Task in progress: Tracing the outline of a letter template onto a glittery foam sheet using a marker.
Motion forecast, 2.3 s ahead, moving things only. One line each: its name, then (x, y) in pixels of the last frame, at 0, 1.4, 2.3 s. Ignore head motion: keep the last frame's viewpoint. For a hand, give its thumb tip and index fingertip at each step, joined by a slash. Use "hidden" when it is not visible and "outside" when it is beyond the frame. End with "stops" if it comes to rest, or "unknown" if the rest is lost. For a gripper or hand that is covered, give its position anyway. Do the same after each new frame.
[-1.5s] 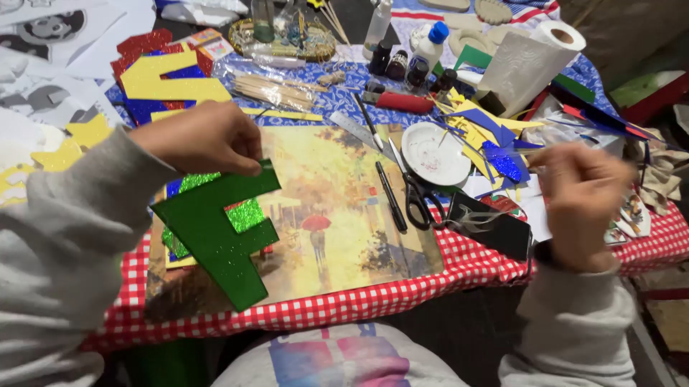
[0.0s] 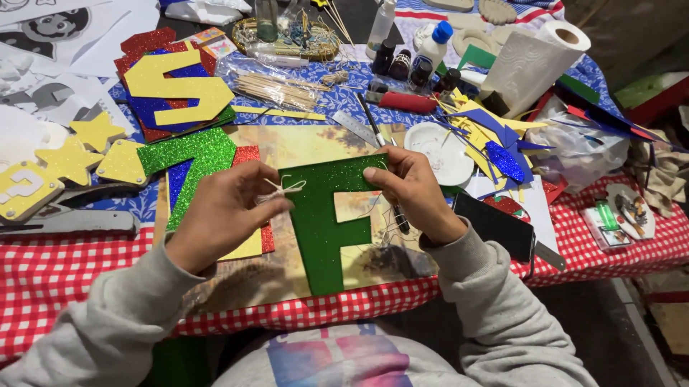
green glitter foam letter F: (323, 215) (289, 241) (305, 239)
thin white string: (282, 190) (259, 192) (272, 187)
left hand: (288, 206)/(278, 191) (248, 193)/(250, 187) (266, 194)/(266, 195)
right hand: (369, 172)/(369, 170) (344, 209)/(341, 205) (326, 217)/(334, 191)

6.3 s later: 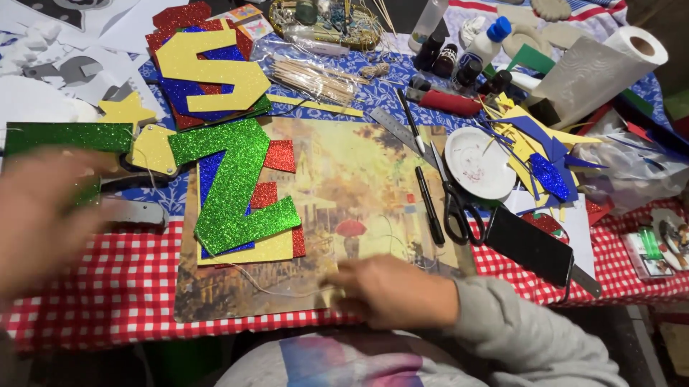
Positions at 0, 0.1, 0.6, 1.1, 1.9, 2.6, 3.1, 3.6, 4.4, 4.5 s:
thin white string: (291, 290) (178, 258) stops
red glitter foam letter E: (269, 193) (269, 193) (265, 201) (270, 193) (332, 155) (305, 150) (180, 172) (17, 201) (330, 224) (333, 229)
black marker: (428, 206) (428, 206) (428, 206) (428, 206) (428, 206) (428, 206) (428, 206) (428, 206) (416, 171) (424, 187)
left hand: (145, 234)/(142, 191) (206, 266)/(208, 228) (250, 272)/(244, 240) (254, 255)/(209, 182) (242, 248)/(232, 212) (275, 172)/(282, 142) unknown
right hand: (339, 303)/(331, 287) (330, 262)/(319, 250) (281, 162)/(291, 141) (289, 147)/(297, 138) (384, 122)/(384, 104) (446, 176)/(433, 173) (672, 210)/(685, 204) (113, 254)/(89, 239) (409, 186)/(417, 186) (422, 179)/(427, 179)

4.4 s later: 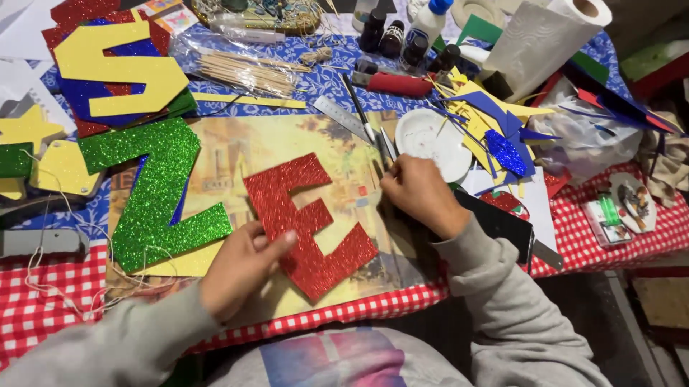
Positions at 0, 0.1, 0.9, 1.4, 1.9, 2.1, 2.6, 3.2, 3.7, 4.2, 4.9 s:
red glitter foam letter E: (305, 224) (307, 229) (328, 229) (334, 225) (339, 237) stops
black marker: (388, 168) (396, 188) (451, 302) (395, 240) (337, 189) (331, 196) (324, 214) (325, 214) (324, 218) (320, 219) (335, 206)
left hand: (289, 237)/(282, 224) (279, 243)/(257, 214) (321, 356)/(300, 333) (316, 269)/(318, 242) (346, 290)/(324, 265) (346, 295)/(323, 268) (347, 297)/(320, 274) stops
right hand: (388, 177)/(397, 176) (400, 170)/(405, 170) (454, 303)/(448, 307) (387, 265)/(387, 242) (340, 192)/(330, 184) (328, 207)/(325, 200) (320, 233)/(326, 228) (320, 232)/(325, 227) (319, 236)/(325, 230) (316, 239)/(321, 232) (325, 224)/(332, 220)

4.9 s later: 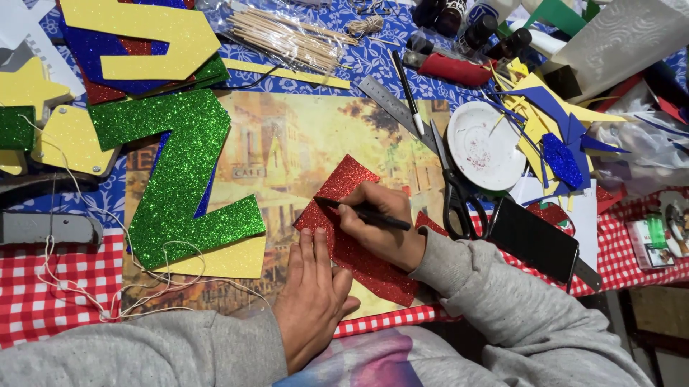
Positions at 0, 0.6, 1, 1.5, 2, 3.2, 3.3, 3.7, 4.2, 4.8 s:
black marker: (363, 213) (370, 209) (361, 222) (373, 206) (387, 186) (388, 180) (387, 181) (388, 175) stops
right hand: (338, 219)/(345, 214) (343, 213)/(350, 208) (344, 214)/(350, 209) (355, 199)/(359, 198) (360, 188)/(364, 189) (369, 171)/(373, 175) (368, 172)/(372, 174) (369, 169)/(374, 173) stops

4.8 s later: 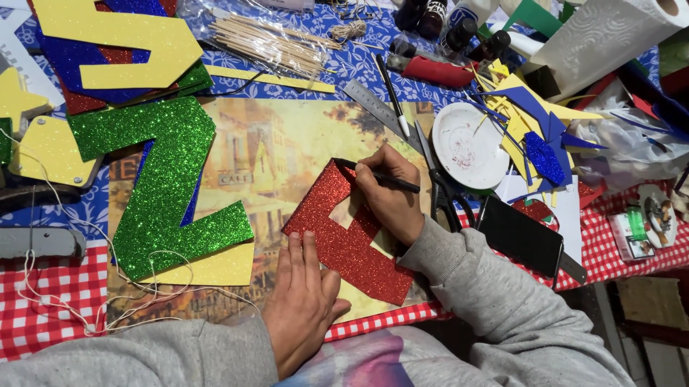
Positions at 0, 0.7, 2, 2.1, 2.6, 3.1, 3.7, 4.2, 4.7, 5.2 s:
red glitter foam letter E: (342, 233) (342, 233) (342, 233) (342, 233) (342, 233) (342, 233) (348, 229) (321, 218) (306, 223) (306, 223)
black marker: (377, 175) (364, 195) (345, 228) (351, 216) (343, 230) (336, 237) (407, 169) (375, 274) (427, 220) (422, 219)
left hand: (348, 302)/(317, 275) (348, 301)/(317, 275) (347, 302)/(316, 278) (347, 302)/(316, 278) (347, 301)/(317, 277) (347, 302)/(318, 275) (346, 286)/(316, 251) (334, 241)/(333, 208) (343, 255)/(344, 225) (343, 257)/(342, 227)
right hand: (358, 167)/(363, 172) (344, 191)/(348, 192) (327, 222)/(335, 217) (329, 222)/(335, 217) (325, 235)/(332, 227) (320, 244)/(328, 234) (385, 175)/(380, 159) (356, 311)/(356, 265) (415, 217)/(404, 211) (406, 216)/(404, 205)

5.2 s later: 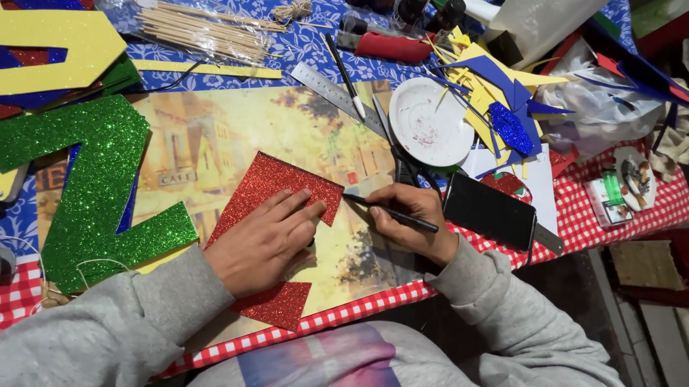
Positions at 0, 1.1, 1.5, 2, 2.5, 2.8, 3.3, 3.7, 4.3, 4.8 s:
black marker: (391, 212) (394, 209) (390, 210) (389, 214) (389, 219) (387, 221) (386, 222) (383, 232) stops
right hand: (375, 210)/(372, 199) (377, 205)/(375, 193) (374, 212)/(372, 201) (372, 218)/(369, 206) (372, 223)/(368, 212) (372, 227)/(368, 215) (371, 228)/(366, 218) (370, 233)/(363, 223) stops

